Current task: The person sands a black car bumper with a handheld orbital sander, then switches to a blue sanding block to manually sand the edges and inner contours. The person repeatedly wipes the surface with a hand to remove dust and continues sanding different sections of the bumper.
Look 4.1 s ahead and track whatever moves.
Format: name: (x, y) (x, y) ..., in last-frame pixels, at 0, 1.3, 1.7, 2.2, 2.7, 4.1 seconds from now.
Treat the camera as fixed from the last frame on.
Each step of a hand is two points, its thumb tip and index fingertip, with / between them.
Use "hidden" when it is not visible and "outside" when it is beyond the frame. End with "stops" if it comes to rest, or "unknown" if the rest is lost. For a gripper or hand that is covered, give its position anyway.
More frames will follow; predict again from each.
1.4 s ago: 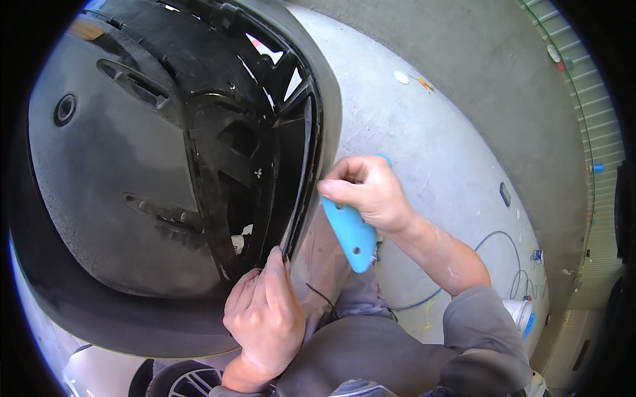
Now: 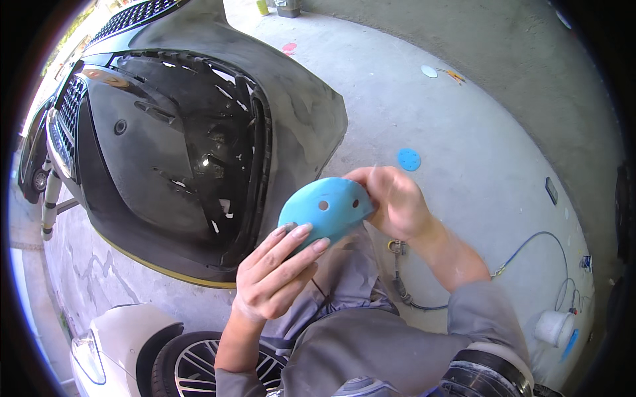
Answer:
folded blue sanding disc: (324, 212) (294, 126) (288, 99) (282, 85) (288, 86) (273, 71)
left hand: (308, 262)/(308, 262) (278, 261)/(256, 218) (280, 260)/(254, 219) (278, 256)/(251, 220) (284, 256)/(255, 222) (285, 259)/(254, 222)
right hand: (355, 181)/(331, 182) (281, 111)/(294, 102) (274, 88)/(281, 85) (265, 88)/(275, 83) (271, 84)/(279, 79) (254, 69)/(262, 61)

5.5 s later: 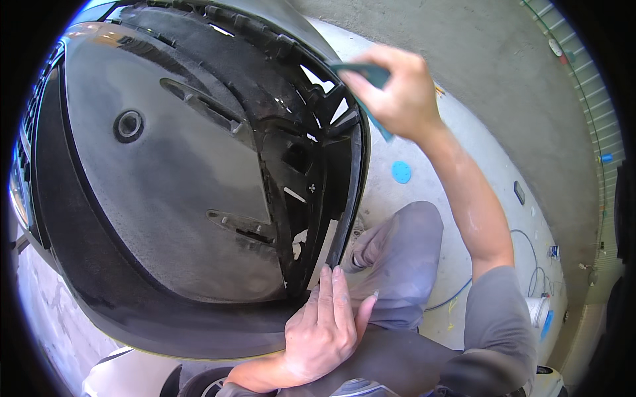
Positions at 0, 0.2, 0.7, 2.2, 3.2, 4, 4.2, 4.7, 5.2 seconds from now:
folded blue sanding disc: (370, 87) (323, 34) (381, 131) (373, 151) (393, 211) (422, 229) (406, 207) (407, 194) (383, 160)
left hand: (364, 297)/(333, 266) (364, 296)/(333, 265) (366, 296)/(334, 266) (361, 296)/(331, 263) (329, 293)/(313, 275) (417, 241)/(403, 216) (404, 226)/(388, 206) (367, 232)/(352, 207) (327, 284)/(316, 274)
right hand: (336, 73)/(343, 59) (307, 43)/(315, 29) (358, 109)/(363, 104) (363, 131)/(369, 133) (394, 200)/(360, 172) (413, 212)/(406, 204) (419, 219)/(395, 202) (402, 191)/(379, 171) (391, 186)/(386, 192)

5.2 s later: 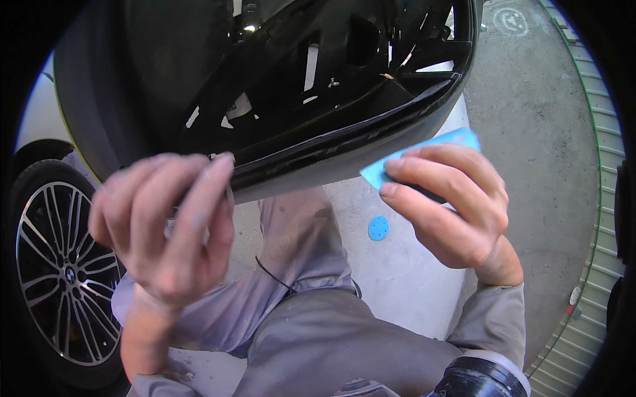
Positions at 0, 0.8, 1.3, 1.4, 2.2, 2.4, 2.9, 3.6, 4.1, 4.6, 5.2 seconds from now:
folded blue sanding disc: (422, 157) (405, 172) (411, 172) (408, 177) (333, 188) (376, 185) (413, 178) (415, 178) (359, 175) (408, 181) (346, 188)
left hand: (219, 196)/(223, 164) (217, 185)/(194, 187) (216, 189)/(195, 189) (216, 189)/(197, 190) (225, 194)/(198, 190) (229, 195)/(198, 190) (223, 231)/(205, 188) (214, 221)/(201, 187) (218, 219)/(198, 184) (220, 224)/(198, 191) (213, 211)/(196, 188)
right hand: (395, 194)/(390, 185) (334, 205)/(321, 186) (320, 210)/(310, 195) (322, 210)/(310, 196) (284, 215)/(269, 205) (317, 210)/(307, 198) (330, 203)/(320, 190) (322, 199)/(313, 188) (291, 201)/(285, 195) (320, 200)/(310, 195) (276, 209)/(270, 203)

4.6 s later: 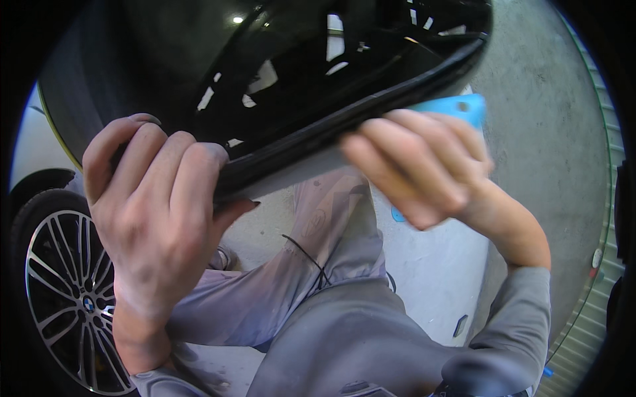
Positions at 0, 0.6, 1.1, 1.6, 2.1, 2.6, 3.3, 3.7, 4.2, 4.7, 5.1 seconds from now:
folded blue sanding disc: (445, 113) (376, 135) (469, 96) (463, 97) (409, 120) (350, 145) (489, 72) (514, 16) outside (535, 56) (512, 104)
left hand: (235, 207)/(201, 165) (225, 193)/(198, 162) (237, 200)/(193, 165) (231, 197)/(192, 165) (236, 196)/(190, 164) (235, 190)/(188, 167) (241, 196)/(186, 170) (234, 200)/(185, 169) (237, 200)/(189, 166) (240, 205)/(193, 172) (248, 207)/(192, 164)
right hand: (349, 154)/(338, 146) (300, 175)/(291, 168) (386, 130)/(376, 118) (378, 136)/(368, 121) (327, 166)/(314, 157) (279, 187)/(273, 180) (433, 104)/(427, 94) (468, 56)/(454, 40) (471, 30)/(459, 14) (485, 61)/(476, 44) (425, 188)/(427, 178)

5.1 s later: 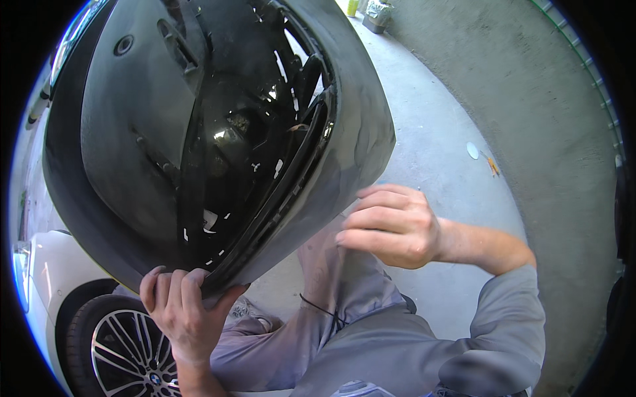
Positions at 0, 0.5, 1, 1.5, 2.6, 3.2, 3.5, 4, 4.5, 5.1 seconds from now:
folded blue sanding disc: (411, 122) (413, 181) (412, 219) (387, 223) (364, 263) (365, 204) (359, 162) (367, 155) (372, 169) (370, 164)
left hand: (244, 290)/(200, 275) (351, 185)/(346, 107) (327, 268)/(343, 218) (378, 246)/(378, 206) (358, 288)/(350, 267) (257, 265)/(245, 227) (259, 265)/(244, 230) (267, 269)/(248, 239) (266, 276)/(247, 245) (268, 279)/(247, 248)
right hand: (362, 237)/(355, 232) (397, 220)/(398, 213) (406, 208)/(401, 195) (403, 225)/(395, 202) (385, 243)/(367, 233) (362, 158)/(364, 154) (353, 116)/(365, 114) (350, 108)/(363, 107) (351, 112)/(367, 114) (351, 106)/(367, 111)

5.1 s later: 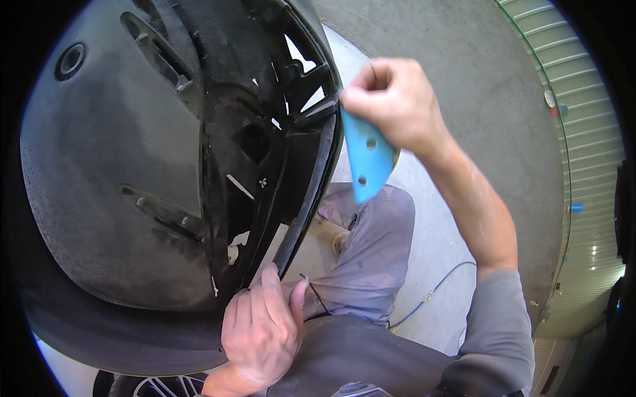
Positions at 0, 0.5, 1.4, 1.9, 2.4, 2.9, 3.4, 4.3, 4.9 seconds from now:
folded blue sanding disc: (369, 154) (368, 194) (365, 145) (370, 170) (364, 150) (376, 129) (376, 135) (361, 154) (359, 147)
right hand: (346, 103)/(352, 103) (339, 133)/(346, 131) (341, 112)/(347, 111) (342, 112)/(349, 108) (343, 113)/(351, 110) (341, 87)/(348, 85) (339, 83)/(343, 82) (337, 115)/(344, 116) (338, 114)/(344, 113)

